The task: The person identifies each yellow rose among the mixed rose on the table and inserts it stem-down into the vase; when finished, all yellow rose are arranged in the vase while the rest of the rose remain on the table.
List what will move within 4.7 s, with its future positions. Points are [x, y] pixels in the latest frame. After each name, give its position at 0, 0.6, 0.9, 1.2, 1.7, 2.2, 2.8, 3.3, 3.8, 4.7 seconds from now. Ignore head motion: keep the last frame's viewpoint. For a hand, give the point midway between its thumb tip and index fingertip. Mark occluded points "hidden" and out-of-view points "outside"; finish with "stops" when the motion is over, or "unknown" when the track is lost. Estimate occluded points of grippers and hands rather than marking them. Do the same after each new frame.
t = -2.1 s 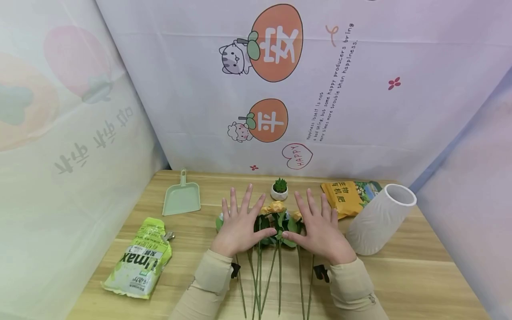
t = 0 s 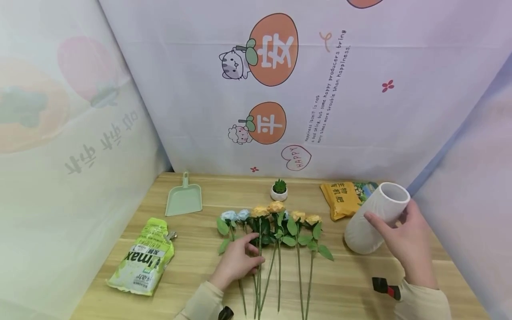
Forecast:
yellow rose: [260, 249] [260, 233] [263, 206] [282, 166] [340, 132] [380, 130] [390, 159] [398, 186] stops
left hand: [267, 247] [264, 232] [268, 203] [289, 168] [348, 139] [388, 133] [395, 173] [395, 178] [388, 179] [298, 197]

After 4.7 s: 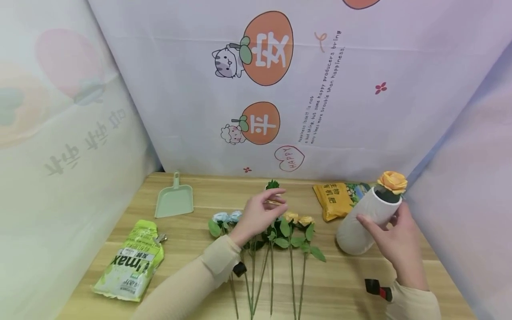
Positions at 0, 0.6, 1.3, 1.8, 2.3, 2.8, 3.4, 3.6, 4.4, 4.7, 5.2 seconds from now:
yellow rose: [271, 247] [271, 247] [271, 247] [273, 247] [271, 247] [270, 243] [273, 228] [277, 218] [343, 155] [372, 138] [376, 122]
left hand: [292, 198] [263, 221] [277, 248] [279, 247] [277, 248] [276, 243] [280, 229] [285, 218] [352, 163] [381, 145] [387, 128]

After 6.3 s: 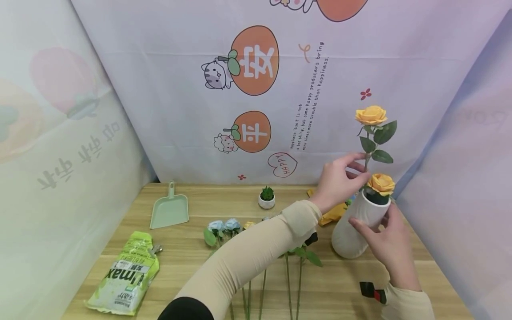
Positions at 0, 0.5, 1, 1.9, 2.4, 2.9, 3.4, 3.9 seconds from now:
yellow rose: [367, 156] [366, 167] [366, 173] stops
yellow rose: [249, 227] [249, 227] [249, 227] [249, 227] [249, 227] [249, 227] [249, 227] [250, 259]
left hand: [374, 165] [373, 179] [374, 186] [366, 192] [316, 200] [273, 217] [260, 252] [258, 263]

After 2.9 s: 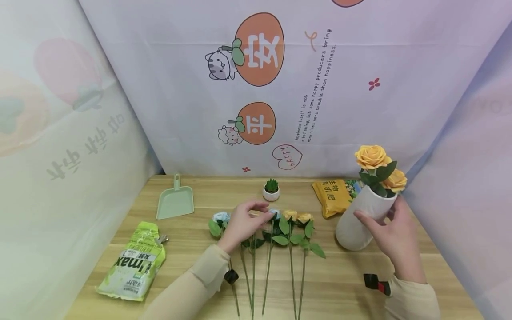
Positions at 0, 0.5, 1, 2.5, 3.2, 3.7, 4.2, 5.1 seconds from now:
yellow rose: [254, 252] [254, 252] [254, 251] [252, 252] [257, 240] [268, 208] [298, 179] [367, 129]
left hand: [277, 210] [264, 244] [262, 255] [259, 259] [263, 244] [274, 213] [304, 185] [374, 133]

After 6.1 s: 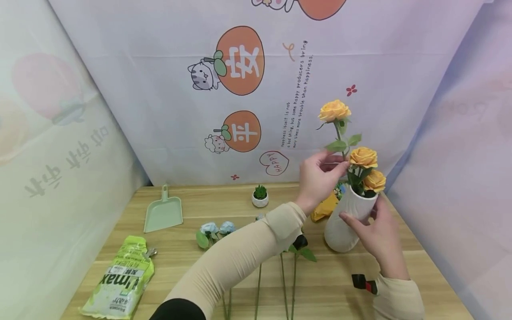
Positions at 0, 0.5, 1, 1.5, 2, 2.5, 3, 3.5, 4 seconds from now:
yellow rose: [342, 151] [346, 163] [348, 163] [349, 164] [349, 166] stops
left hand: [352, 158] [356, 177] [358, 178] [355, 178] [357, 181] [354, 186] [324, 186] [298, 205] [290, 236]

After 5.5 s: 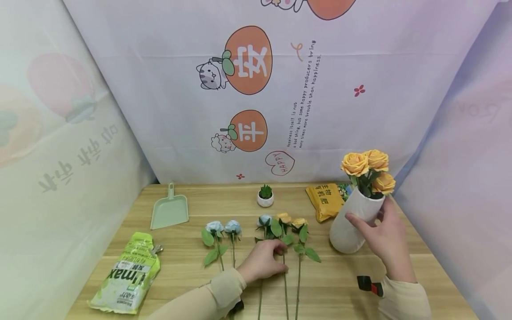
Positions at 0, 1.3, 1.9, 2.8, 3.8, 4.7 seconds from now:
yellow rose: [284, 255] [280, 247] [280, 240] [288, 196] [354, 133] [362, 154]
left hand: [293, 259] [282, 246] [284, 245] [292, 202] [358, 142] [362, 164]

